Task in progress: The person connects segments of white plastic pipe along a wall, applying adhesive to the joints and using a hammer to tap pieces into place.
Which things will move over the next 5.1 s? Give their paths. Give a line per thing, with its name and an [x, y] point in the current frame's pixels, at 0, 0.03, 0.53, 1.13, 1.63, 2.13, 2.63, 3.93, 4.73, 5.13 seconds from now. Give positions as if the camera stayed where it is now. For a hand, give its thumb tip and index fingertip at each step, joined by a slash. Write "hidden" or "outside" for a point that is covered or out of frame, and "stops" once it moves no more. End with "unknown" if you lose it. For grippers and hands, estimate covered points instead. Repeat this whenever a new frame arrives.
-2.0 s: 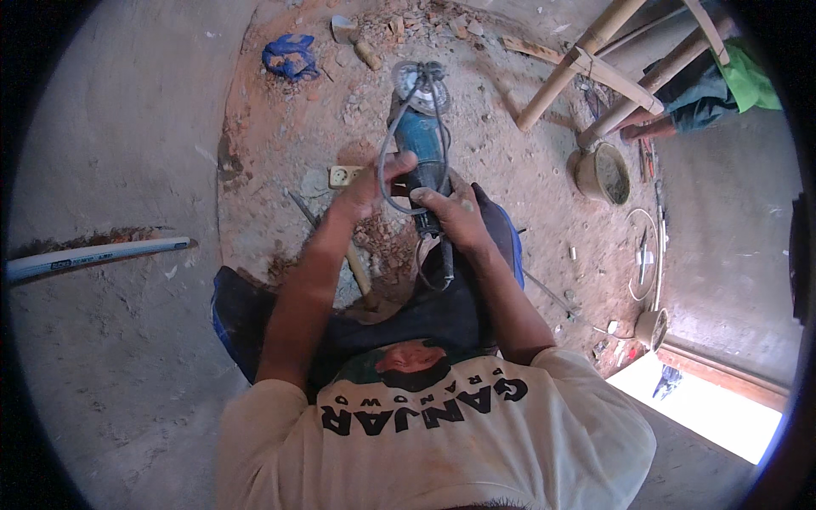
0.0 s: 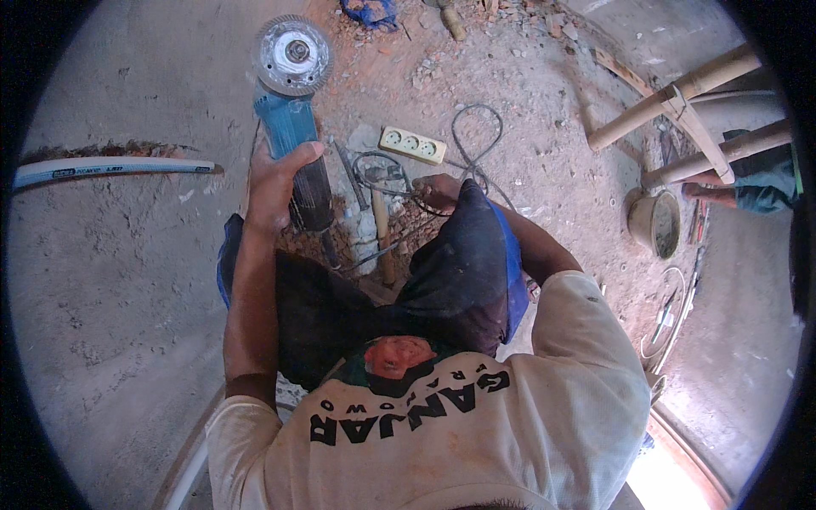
teal angle grinder: [293, 125] [293, 125] [287, 127] [284, 131] [281, 132] [280, 129] [276, 135] [294, 137] [472, 100] [456, 98]
black power cord with plug: [453, 172] [453, 172] [447, 178] [455, 161] [465, 158] [478, 157] [444, 165] [447, 187] stops
left hand: [312, 144]/[311, 141] [311, 143]/[311, 142] [309, 145]/[309, 144] [305, 145]/[301, 146] [301, 149]/[301, 148] [297, 144]/[298, 146] [299, 152]/[296, 147] [305, 166]/[316, 165] [429, 162]/[427, 134] [233, 273]/[235, 278]
right hand: [422, 203]/[421, 198] [422, 203]/[422, 198] [423, 209]/[422, 203] [462, 149]/[460, 160] [458, 138]/[469, 140] [530, 115]/[529, 113] [438, 148]/[453, 147] [450, 136]/[455, 133] [453, 110]/[463, 109] [447, 116]/[467, 110]

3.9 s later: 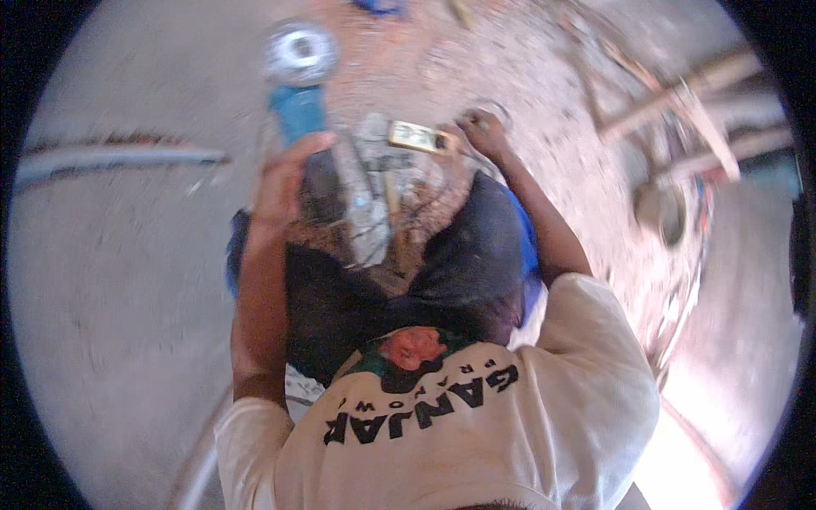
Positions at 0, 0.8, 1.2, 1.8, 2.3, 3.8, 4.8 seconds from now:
teal angle grinder: [302, 117] [481, 86] [464, 85] [455, 100] stops
left hand: [315, 148]/[325, 147] [442, 145]/[440, 116] [236, 261]/[238, 266] [335, 372]/[340, 371] [334, 358]/[333, 350] [329, 319]/[330, 309] [342, 305]/[340, 295]
right hand: [459, 122]/[463, 118] [462, 95]/[471, 95] [454, 102]/[475, 97] [447, 116]/[470, 100] [448, 118]/[471, 98] [450, 123]/[471, 98] [451, 124]/[471, 97]

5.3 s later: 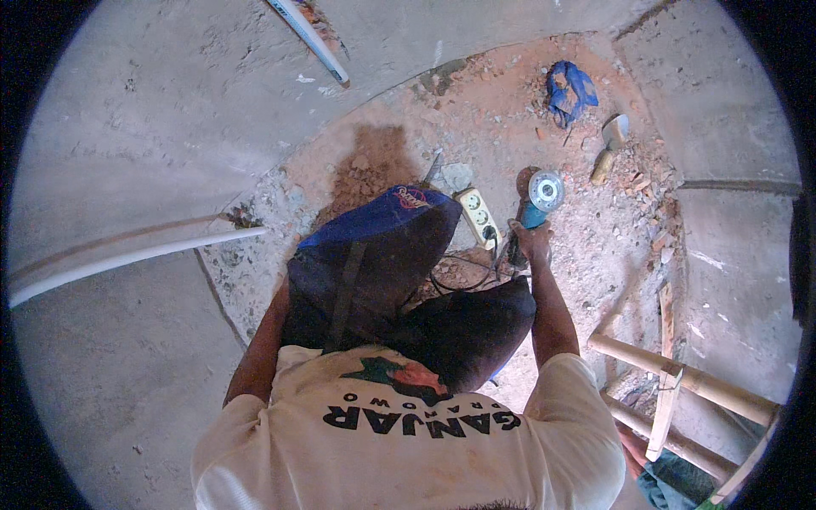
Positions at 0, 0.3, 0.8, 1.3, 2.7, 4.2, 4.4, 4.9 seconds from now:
grey pipe elbow fitting: hidden hidden hidden hidden hidden [336, 72] [346, 45] [327, 39]
left hand: [310, 250]/[316, 241] [309, 247]/[315, 238] [310, 247]/[316, 237] [314, 251]/[320, 235] [247, 289]/[249, 287] [309, 79]/[335, 58] [304, 45]/[326, 23] [299, 38]/[312, 24]
right hand: [513, 224]/[546, 223] [512, 225]/[545, 222] [512, 225]/[545, 222] [513, 225]/[544, 223] [538, 181]/[553, 178] [326, 80]/[334, 68] [350, 53]/[353, 48] [327, 52]/[337, 45]

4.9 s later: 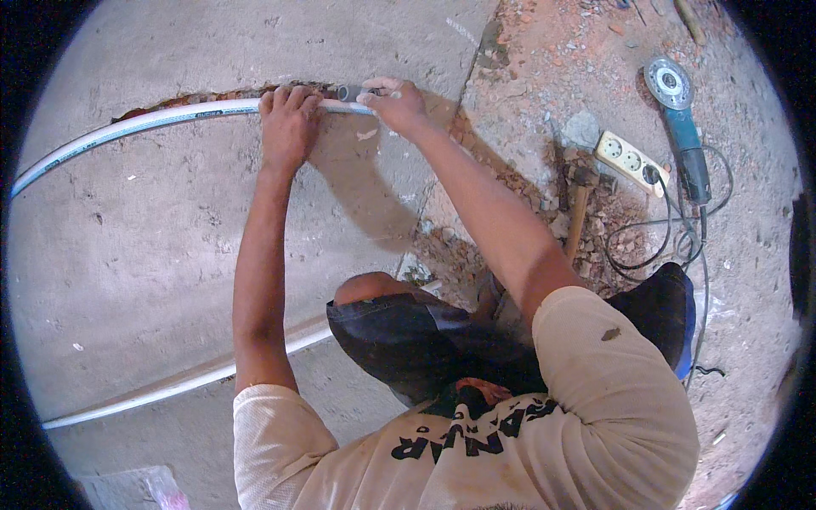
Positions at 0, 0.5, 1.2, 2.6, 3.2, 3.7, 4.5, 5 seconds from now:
grey pipe elbow fitting: [353, 93] [361, 94] [360, 94] [361, 95] [361, 96] [360, 96] [503, 133] [505, 140]
left hand: [319, 110]/[317, 94] [327, 113]/[324, 94] [334, 111]/[326, 94] [350, 110]/[332, 96] [350, 110]/[332, 97] [349, 114]/[332, 96] [353, 108]/[337, 90] [353, 107]/[340, 89]
right hand: [362, 102]/[368, 90] [359, 108]/[360, 90] [370, 104]/[365, 85] [361, 106]/[365, 88] [365, 108]/[368, 90] [364, 108]/[365, 94] [507, 131]/[520, 118] [679, 130]/[701, 134]

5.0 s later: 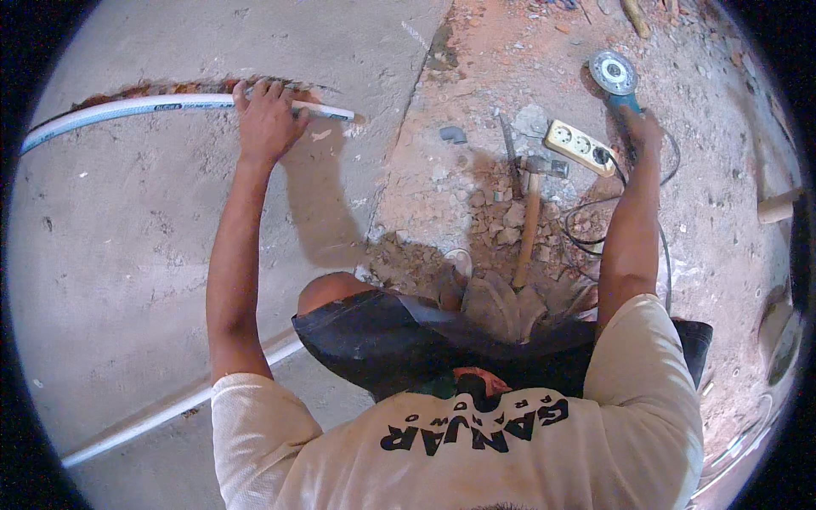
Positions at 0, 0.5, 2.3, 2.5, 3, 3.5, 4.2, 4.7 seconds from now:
teal angle grinder: [625, 108] [608, 77] [371, 143] [369, 146] [360, 146] [360, 147] [356, 147] [352, 148]
left hand: [302, 110]/[289, 93] [300, 114]/[285, 96] [384, 235]/[364, 212] [390, 243]/[365, 215] [261, 114]/[253, 89] [264, 110]/[257, 91] stops
right hand: [617, 111]/[638, 112] [593, 73]/[592, 79] [352, 150]/[362, 149] [350, 155]/[356, 150] [346, 156]/[356, 154] [340, 162]/[361, 145] [337, 165]/[355, 148] [334, 162]/[343, 153]

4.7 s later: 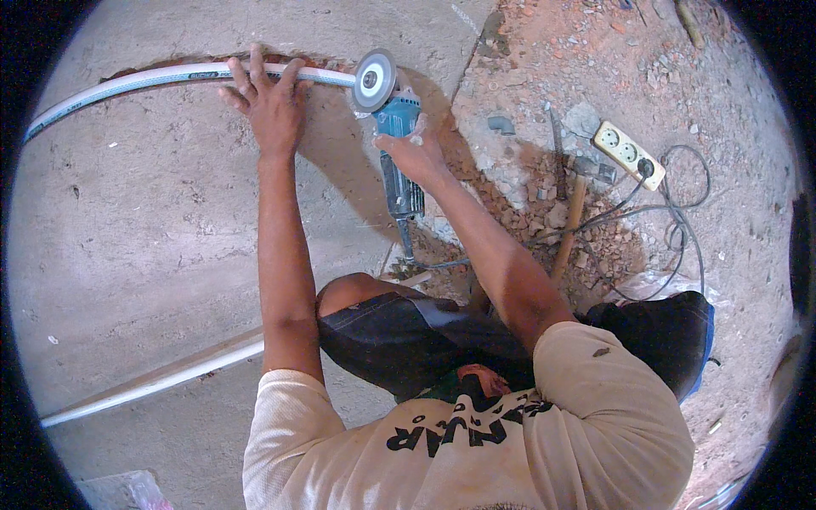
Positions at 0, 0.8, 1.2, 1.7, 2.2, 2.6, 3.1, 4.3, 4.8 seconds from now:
teal angle grinder: [396, 127] [392, 132] [410, 126] [441, 104] [503, 70] [539, 64] [601, 61] [625, 80] [626, 77]
left hand: [308, 82]/[303, 63] [309, 87]/[301, 68] [312, 83]/[307, 60] [317, 89]/[309, 68] [487, 175]/[486, 142] [513, 152]/[510, 127] [482, 149]/[470, 139] [495, 134]/[494, 118] [489, 125]/[480, 113]
right hand: [378, 140]/[388, 132] [376, 143]/[387, 132] [388, 144]/[410, 131] [424, 106]/[424, 110] [488, 62]/[482, 71] [528, 51]/[519, 60] [587, 54]/[588, 60] [621, 75]/[627, 88] [617, 77]/[650, 90]

